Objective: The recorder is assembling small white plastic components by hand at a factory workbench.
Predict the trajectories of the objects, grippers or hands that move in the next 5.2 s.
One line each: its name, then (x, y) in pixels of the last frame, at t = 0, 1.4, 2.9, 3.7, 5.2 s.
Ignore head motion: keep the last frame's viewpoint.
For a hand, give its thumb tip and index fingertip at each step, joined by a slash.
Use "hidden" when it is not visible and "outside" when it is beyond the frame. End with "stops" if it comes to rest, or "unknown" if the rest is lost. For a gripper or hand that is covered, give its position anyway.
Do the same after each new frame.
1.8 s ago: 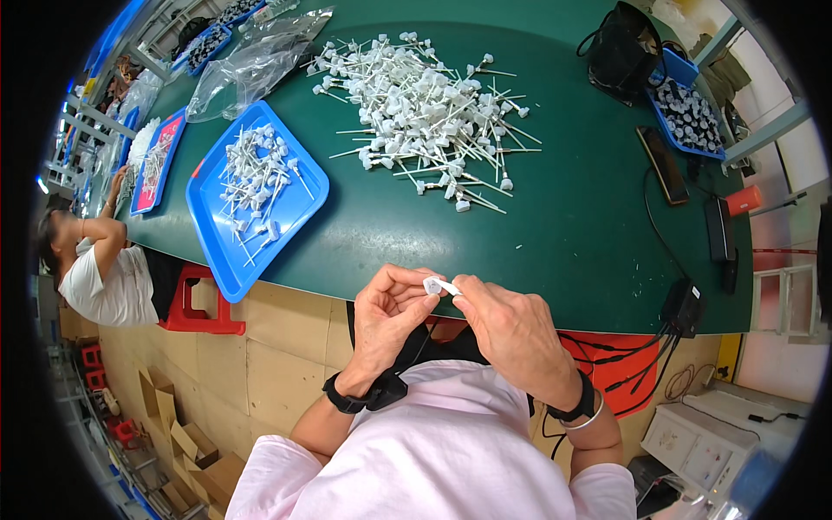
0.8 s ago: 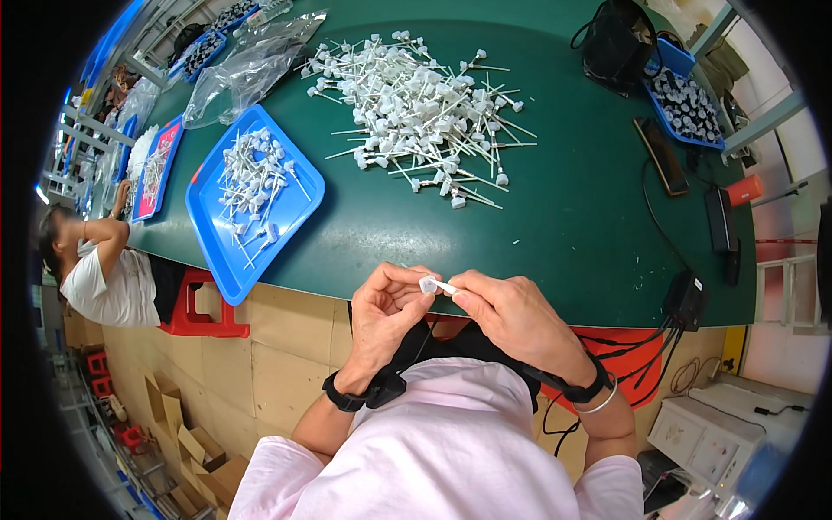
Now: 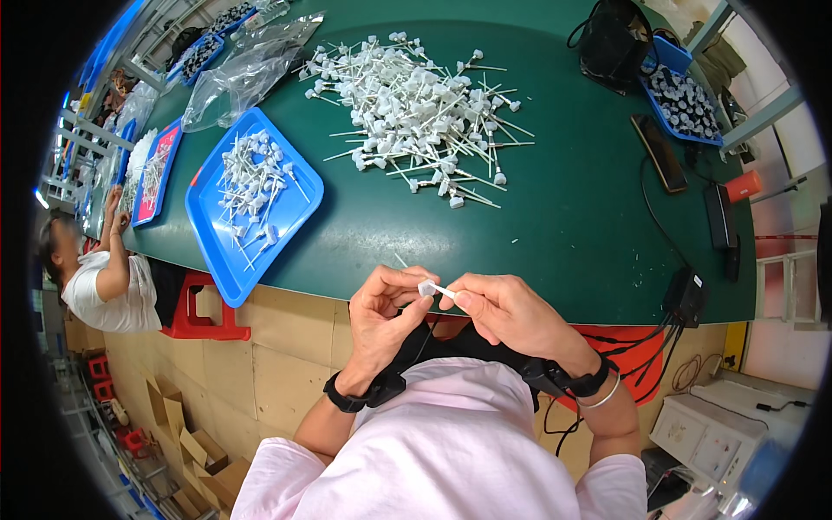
white-tipped tweezers: (449, 294) (449, 291) (464, 283) (508, 279) (425, 306)
white plastic component with stem: hidden hidden hidden (447, 187) (446, 268)
left hand: (429, 300)/(418, 283) (431, 297)/(428, 283) (413, 286)/(413, 279) (434, 195)/(436, 187) (425, 271)/(446, 265)
right hand: (455, 294)/(453, 311) (455, 306)/(463, 290) (472, 289)/(473, 286) (515, 287)/(513, 283) (433, 308)/(427, 293)

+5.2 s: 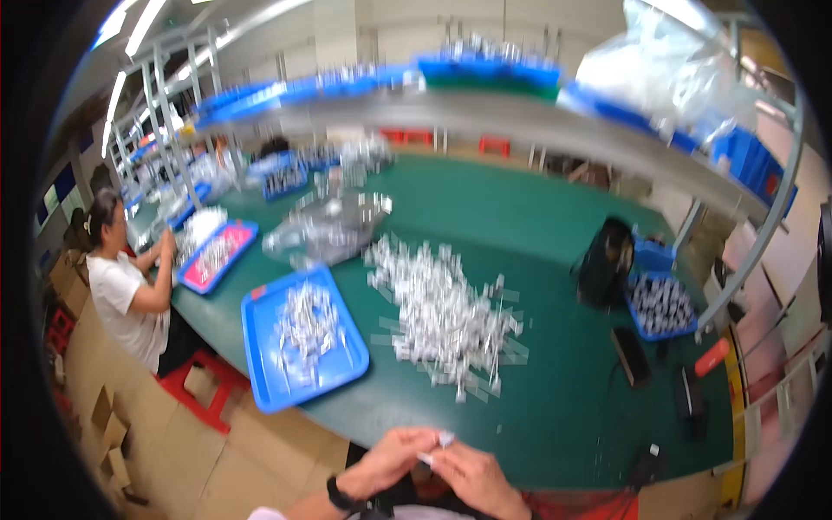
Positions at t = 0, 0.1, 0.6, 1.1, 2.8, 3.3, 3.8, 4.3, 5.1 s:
white-tipped tweezers: (428, 459) (426, 462) (456, 447) (451, 448) (449, 447) (448, 447) (450, 448) (452, 452) (451, 457)
white plastic component with stem: (446, 439) (443, 443) (438, 441) (437, 442) (437, 442) (438, 442) (438, 444) (437, 447) (436, 453)
left hand: (431, 438)/(446, 438) (431, 441)/(447, 443) (433, 449)/(437, 434) (432, 449)/(433, 437) (434, 450)/(432, 439) (436, 452)/(432, 438) (435, 452)/(435, 438) (433, 455)/(436, 441) (433, 459)/(435, 446)
right hand: (433, 461)/(431, 451) (431, 469)/(428, 457) (455, 455)/(461, 445) (450, 457)/(458, 446) (449, 459)/(458, 447) (450, 458)/(458, 449) (452, 456)/(459, 453) (458, 455)/(458, 460) (456, 457)/(449, 469)

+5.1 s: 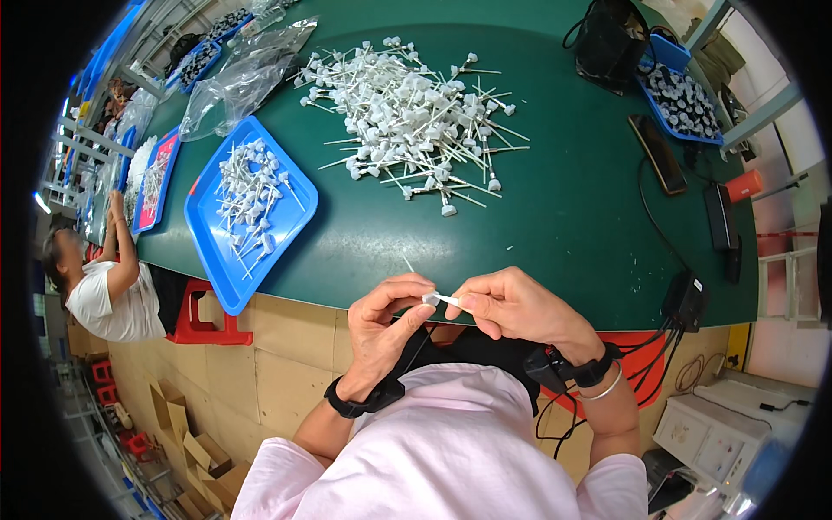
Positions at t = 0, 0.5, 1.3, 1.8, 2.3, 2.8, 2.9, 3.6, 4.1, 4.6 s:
white-tipped tweezers: (452, 302) (458, 299) (445, 297) (445, 296) (445, 300) (445, 298) (435, 301) (356, 364) (380, 346) (467, 306)
white plastic component with stem: (430, 299) (422, 300) (429, 291) (431, 292) (431, 295) (431, 293) (418, 299) (334, 366) (320, 340) (216, 261)
left hand: (430, 309)/(427, 289) (426, 302)/(424, 292) (428, 305)/(427, 282) (430, 305)/(429, 283) (427, 306)/(431, 285) (426, 306)/(429, 284) (416, 310)/(418, 291) (341, 373)/(340, 364) (314, 348)/(312, 337) (230, 250)/(217, 234)
right hand: (458, 301)/(454, 319) (466, 308)/(476, 306) (451, 307)/(461, 302) (452, 306)/(462, 300) (457, 301)/(458, 303) (454, 298)/(455, 307) (445, 303)/(445, 318) (361, 363)/(368, 369) (383, 346)/(386, 350) (479, 307)/(471, 309)

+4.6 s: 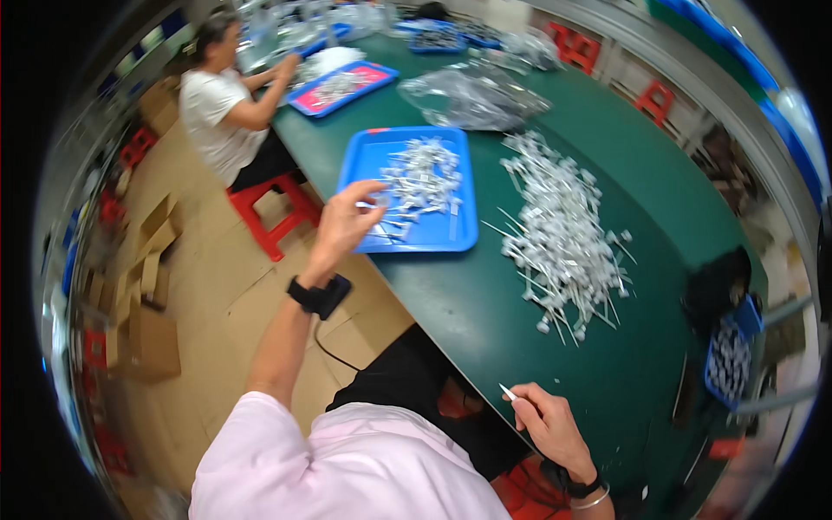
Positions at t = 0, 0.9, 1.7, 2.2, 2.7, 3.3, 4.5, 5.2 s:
white-tipped tweezers: (510, 394) (542, 401) (513, 366) (512, 365) (511, 364) (511, 366) (511, 378) (514, 374)
white plastic component with stem: (543, 326) (535, 331) (502, 354) (502, 354) (502, 355) (500, 356) (499, 368) (500, 364)
left hand: (383, 210)/(384, 190) (528, 334)/(536, 328) (494, 363)/(502, 348) (494, 363)/(502, 348) (494, 364)/(502, 347) (492, 367)/(498, 351) (490, 377)/(500, 363) (491, 373)/(500, 356)
right hand: (518, 400)/(509, 397) (544, 410)/(540, 404) (506, 376)/(519, 373) (507, 375)/(519, 370) (508, 376)/(517, 367) (508, 377)/(516, 371) (517, 381)/(511, 388) (509, 387)/(520, 380)

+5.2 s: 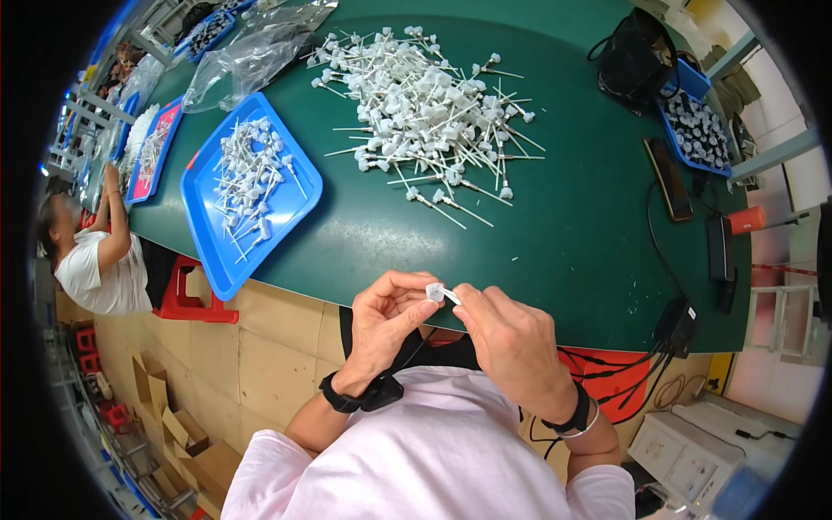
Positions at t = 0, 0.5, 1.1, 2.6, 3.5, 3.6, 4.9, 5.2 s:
white-tipped tweezers: (452, 296) (451, 297) (450, 298) (451, 301) (451, 303) (451, 303) (473, 292) (481, 292)
white plastic component with stem: (434, 291) (434, 292) (435, 293) (437, 296) (440, 300) (440, 300) (368, 276) (246, 224)
left hand: (432, 307)/(429, 281) (434, 307)/(429, 285) (434, 309)/(429, 286) (434, 310)/(432, 284) (434, 311)/(435, 287) (434, 312)/(435, 287) (360, 274)/(360, 271) (264, 208)/(245, 183)
right hand: (457, 313)/(465, 298) (458, 314)/(462, 298) (457, 315)/(463, 297) (456, 316)/(464, 305) (460, 315)/(463, 303) (460, 315)/(463, 304) (483, 299)/(475, 290) (489, 295)/(487, 292)

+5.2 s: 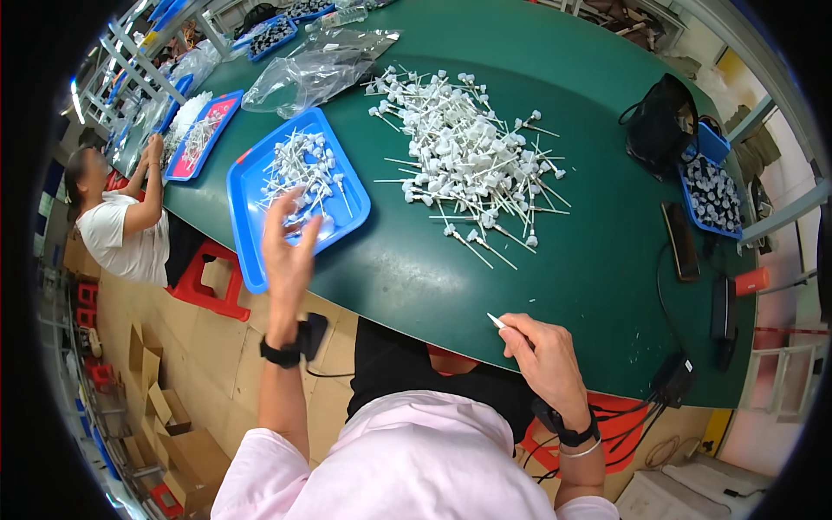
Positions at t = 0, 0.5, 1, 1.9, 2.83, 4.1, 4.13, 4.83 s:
white-tipped tweezers: (499, 324) (488, 311) (477, 300) (481, 323) (473, 323) (478, 335) stops
white plastic component with stem: (450, 230) (450, 230) (458, 240) (466, 317) (464, 317) (464, 330) stops
left hand: (314, 216)/(301, 189) (446, 257)/(451, 256) (457, 252)/(442, 255) (456, 328)/(463, 312) (459, 330)/(463, 311) (454, 341)/(462, 323) (454, 342)/(463, 324) (451, 349)/(463, 331)
right hand: (505, 328)/(504, 325) (490, 268)/(495, 263) (484, 315)/(491, 311) (482, 336)/(488, 319) (474, 337)/(485, 325) (485, 344)/(489, 339) stops

